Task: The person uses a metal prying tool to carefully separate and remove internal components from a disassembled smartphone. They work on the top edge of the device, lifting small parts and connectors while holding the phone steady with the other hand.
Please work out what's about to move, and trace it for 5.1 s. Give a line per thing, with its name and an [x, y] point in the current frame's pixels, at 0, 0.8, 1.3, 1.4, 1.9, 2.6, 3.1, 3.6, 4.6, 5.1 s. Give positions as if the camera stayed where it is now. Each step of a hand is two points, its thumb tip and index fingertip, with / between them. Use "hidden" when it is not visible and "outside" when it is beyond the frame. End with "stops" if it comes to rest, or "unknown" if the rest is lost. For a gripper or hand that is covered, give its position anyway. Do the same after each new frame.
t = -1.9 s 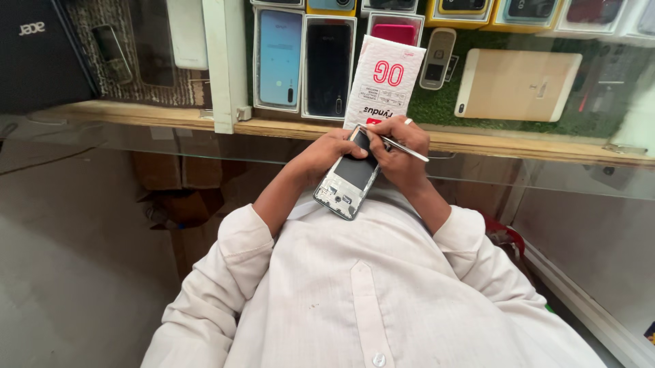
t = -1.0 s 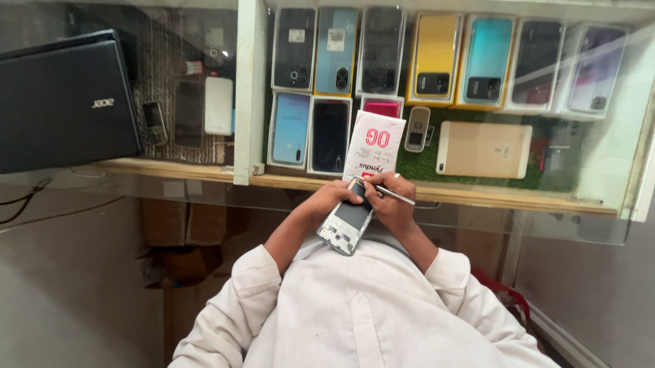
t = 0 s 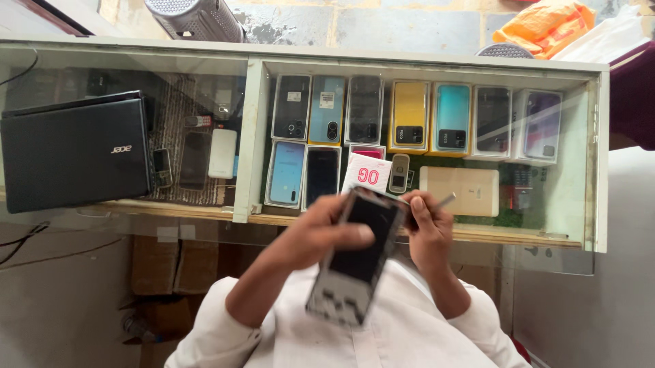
disassembled smartphone frame: [356, 256] [492, 246] [388, 222] [379, 225] [365, 240] [377, 253] [372, 246] [366, 248] [361, 232] [367, 240]
thin metal prying tool: [438, 205] [508, 184] [434, 193] [424, 206] [413, 242] [416, 234] [414, 236] [409, 235] [412, 257] [414, 267]
left hand: [371, 234]/[383, 217] [500, 221]/[491, 205] [344, 192]/[386, 202] [329, 207]/[376, 211] [368, 266]/[372, 244] [391, 261]/[384, 240] [388, 253]/[382, 239] [377, 251]/[375, 239] [367, 236]/[363, 229] [373, 242]/[368, 239]
right hand: [418, 197]/[402, 199] [502, 195]/[489, 200] [420, 199]/[414, 204] [413, 210]/[408, 214] [401, 242]/[398, 241] [411, 237]/[408, 245] [407, 240]/[407, 247] [400, 236]/[399, 237] [398, 221]/[389, 221] [404, 261]/[402, 257]

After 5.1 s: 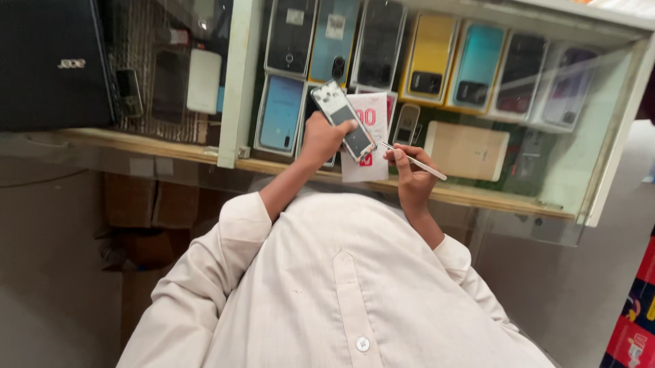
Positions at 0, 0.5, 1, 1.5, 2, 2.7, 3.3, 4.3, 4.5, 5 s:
disassembled smartphone frame: [344, 122] [353, 134] [350, 137] [350, 138] [352, 156] [346, 152] [348, 147] [352, 140] stops
thin metal prying tool: [413, 160] [409, 188] [400, 190] [400, 193] [401, 216] [393, 211] [392, 201] [396, 190] [398, 190] [403, 191]
left hand: [354, 123]/[346, 122] [363, 137]/[360, 136] [360, 139]/[357, 137] [361, 141]/[356, 140] [362, 159]/[356, 158] [355, 153]/[349, 151] [358, 151]/[352, 149] [362, 144]/[353, 140] stops
right hand: [400, 149]/[396, 145] [394, 173]/[400, 171] [386, 176]/[391, 174] [388, 177]/[392, 175] [390, 197]/[393, 198] [381, 191]/[385, 192] [381, 186]/[385, 185] [380, 171]/[386, 173] stops

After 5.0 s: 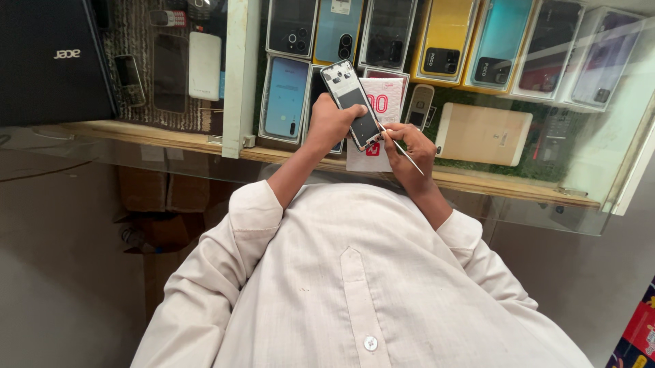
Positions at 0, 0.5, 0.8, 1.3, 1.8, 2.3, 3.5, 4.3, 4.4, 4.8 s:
disassembled smartphone frame: [352, 105] [353, 104] [354, 105] [358, 108] [361, 109] [361, 113] stops
thin metal prying tool: [403, 151] [402, 152] [401, 156] [400, 155] [406, 159] [402, 153] [390, 136] [394, 131] [388, 123] [386, 120]
left hand: [363, 107]/[351, 104] [363, 107]/[351, 104] [366, 109]/[357, 106] [367, 112]/[359, 109] [370, 114]/[366, 113] [373, 118]/[368, 117] [370, 120]/[367, 117] [372, 122]/[371, 116] [369, 122]/[368, 118] [368, 116]/[368, 113]
right hand: [384, 133]/[389, 135] [384, 133]/[390, 135] [385, 135]/[391, 138] [387, 136]/[393, 139] [391, 137]/[396, 141] [389, 135]/[395, 136] [378, 119]/[381, 117] [379, 110]/[385, 112] [373, 105]/[378, 105] [371, 100]/[376, 101]

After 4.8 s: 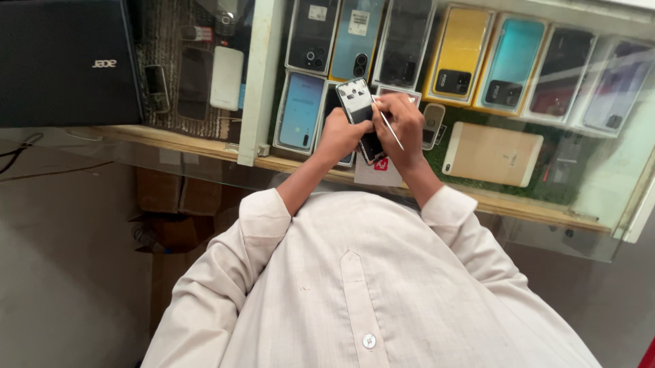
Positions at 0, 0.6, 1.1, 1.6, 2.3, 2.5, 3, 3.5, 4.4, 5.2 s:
thin metal prying tool: [388, 126] [382, 104] [385, 98] [397, 120] [426, 150] [408, 152] [388, 146] [391, 137] [393, 138] [387, 134]
right hand: [373, 105]/[378, 107] [367, 86]/[372, 86] [365, 79]/[368, 80] [381, 101]/[385, 104] [404, 135]/[410, 132] [389, 134]/[394, 133] [373, 126]/[379, 127] [374, 119]/[381, 119] [376, 120]/[383, 120] [373, 118]/[378, 117]

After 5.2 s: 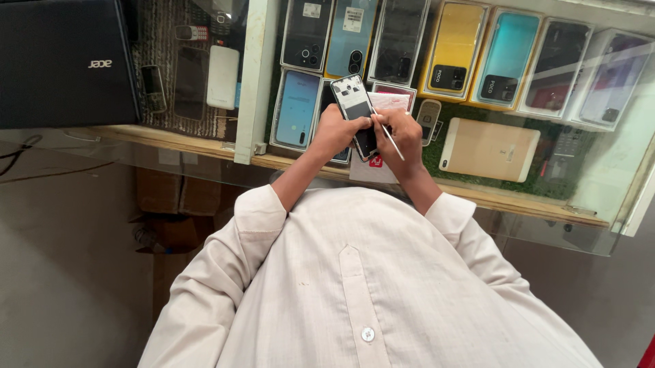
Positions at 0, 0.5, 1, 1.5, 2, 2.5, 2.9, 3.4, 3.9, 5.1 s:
disassembled smartphone frame: [357, 118] [356, 121] [355, 129] [356, 137] [363, 141] [365, 138] [368, 133] [362, 116] [361, 102] [367, 103]
thin metal prying tool: [389, 137] [393, 146] [383, 141] [383, 141] [389, 148] [394, 144] [396, 137] [381, 110] [382, 97] [390, 105]
left hand: [369, 121]/[367, 119] [366, 127]/[364, 125] [365, 132]/[366, 126] [366, 140]/[366, 136] [373, 143]/[371, 140] [376, 142]/[373, 138] [377, 136]/[375, 132] [370, 121]/[369, 116] [369, 104]/[370, 99] [375, 103]/[372, 99]
right hand: [375, 120]/[380, 120] [375, 129]/[381, 128] [368, 122]/[372, 121] [365, 125]/[372, 127] [373, 129]/[380, 131] [377, 127]/[383, 127] [379, 119]/[384, 118] [367, 92]/[373, 93] [366, 79]/[370, 77] [375, 82]/[379, 79]

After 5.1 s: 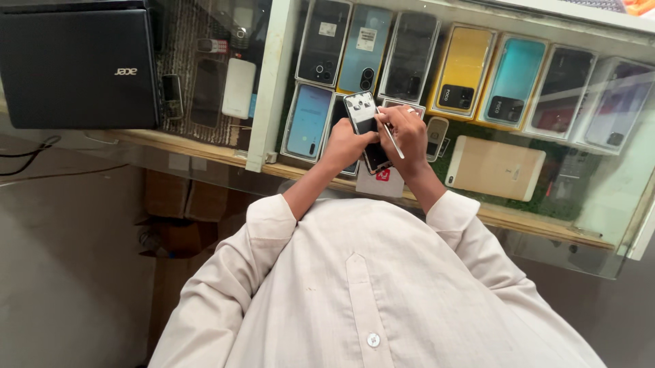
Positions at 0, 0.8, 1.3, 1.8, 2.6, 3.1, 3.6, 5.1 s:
disassembled smartphone frame: [368, 132] [370, 135] [375, 131] [383, 127] [369, 137] [361, 144] [362, 153] [422, 202]
thin metal prying tool: [391, 137] [390, 123] [395, 113] [405, 101] [457, 131] [406, 166] [468, 143] [489, 135]
white OG packet with red lettering: [384, 168] [384, 168] [384, 168] [384, 168] [384, 168] [395, 131] stops
left hand: [376, 132]/[374, 128] [376, 138]/[377, 135] [384, 133]/[382, 130] [391, 129]/[386, 128] [374, 131]/[376, 129] [367, 135]/[369, 129] [365, 146]/[368, 130] [428, 199]/[436, 184]
right hand: [377, 114]/[381, 112] [372, 104]/[378, 106] [379, 99]/[383, 99] [389, 95]/[397, 96] [425, 123]/[430, 123] [397, 149]/[402, 134] [461, 124]/[446, 132] [456, 128]/[448, 150]

